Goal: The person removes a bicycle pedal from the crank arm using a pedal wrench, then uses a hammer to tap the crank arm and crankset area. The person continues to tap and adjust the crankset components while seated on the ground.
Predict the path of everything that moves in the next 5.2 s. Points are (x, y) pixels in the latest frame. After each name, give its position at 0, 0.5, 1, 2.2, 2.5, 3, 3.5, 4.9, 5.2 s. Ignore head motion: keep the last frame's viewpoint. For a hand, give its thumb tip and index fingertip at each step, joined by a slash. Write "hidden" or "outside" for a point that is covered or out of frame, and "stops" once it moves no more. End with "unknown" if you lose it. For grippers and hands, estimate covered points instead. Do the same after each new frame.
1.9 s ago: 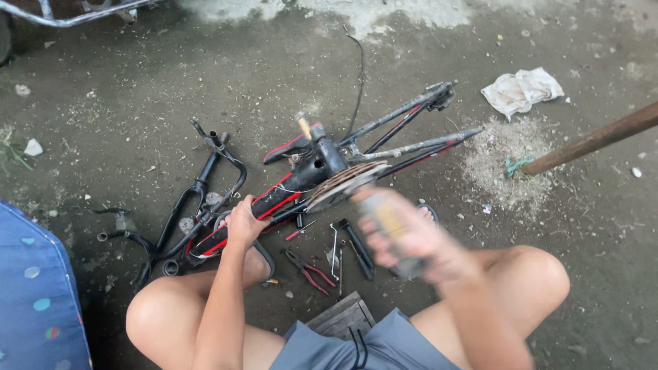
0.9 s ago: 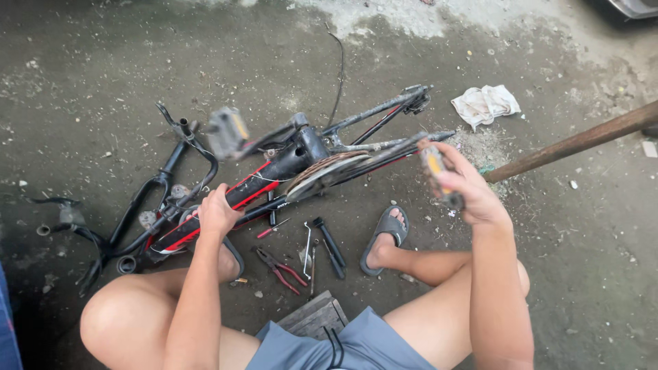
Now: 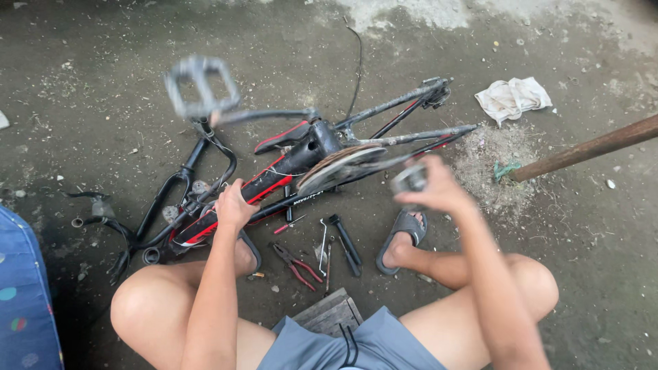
black and red bicycle frame with crankset and pedals: (314, 152) (309, 150) (313, 152) (299, 143) (299, 145) (293, 142) (298, 125) (315, 125) (319, 127)
left hand: (258, 207)/(244, 185) (254, 204)/(241, 183) (256, 204)/(245, 183) (255, 195)/(234, 169) (271, 188)/(260, 159) (268, 187)/(254, 156) (269, 178)/(251, 146) (272, 171)/(258, 143) (267, 168)/(259, 149)
right hand: (398, 199)/(420, 161) (409, 204)/(390, 171) (264, 264)/(289, 216) (357, 186)/(336, 191) (334, 243)/(345, 240) (337, 251)/(352, 235) (334, 262)/(348, 247) (290, 253)/(299, 242) (299, 238)/(317, 228)

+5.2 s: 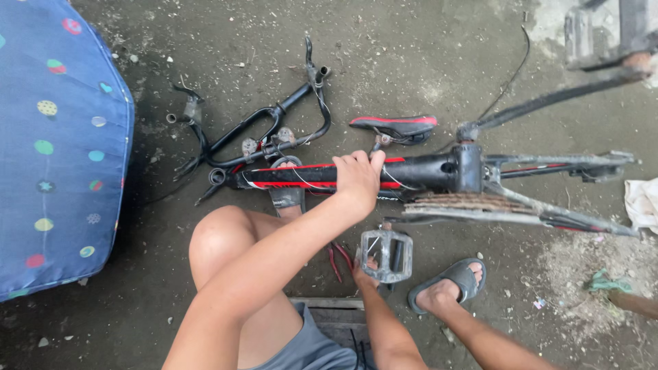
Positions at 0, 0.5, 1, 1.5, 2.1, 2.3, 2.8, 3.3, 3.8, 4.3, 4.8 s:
black and red bicycle frame with crankset and pedals: (450, 172) (450, 195) (440, 191) (441, 200) (453, 217) (452, 225) (453, 236) (455, 254) (461, 274) (464, 273) (459, 264)
silver offset ring wrench: hidden hidden hidden outside outside outside (611, 199) (584, 211) outside outside (539, 211)
left hand: (366, 179)/(370, 155) (364, 194)/(367, 165) (372, 203)/(370, 172) (364, 205)/(390, 178) (536, 157)/(540, 109) (573, 156)/(570, 131) (571, 175)/(569, 161) (592, 199)/(592, 185) (598, 237)/(597, 224) (606, 233)/(596, 219) (590, 210)/(589, 200)
right hand: (351, 249)/(371, 248) (366, 235)/(381, 228) (404, 269)/(405, 269) outside outside outside outside/(656, 227) (634, 254)/(625, 241) outside outside (602, 244)/(563, 251)

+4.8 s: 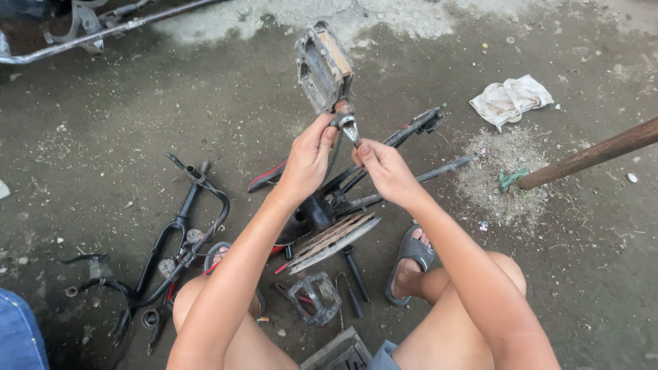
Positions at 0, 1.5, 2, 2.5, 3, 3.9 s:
silver offset ring wrench: (360, 147) (348, 142) (413, 110) (337, 144) (410, 108) (391, 111)
left hand: (333, 127)/(337, 122) (324, 120)/(323, 121) (339, 128)/(332, 124) (309, 120)/(322, 121) (320, 121)/(326, 124) (319, 122)/(319, 118)
right hand: (361, 140)/(362, 159) (344, 136)/(349, 155) (375, 124)/(403, 114) (336, 150)/(352, 162) (367, 128)/(398, 116) (361, 122)/(378, 117)

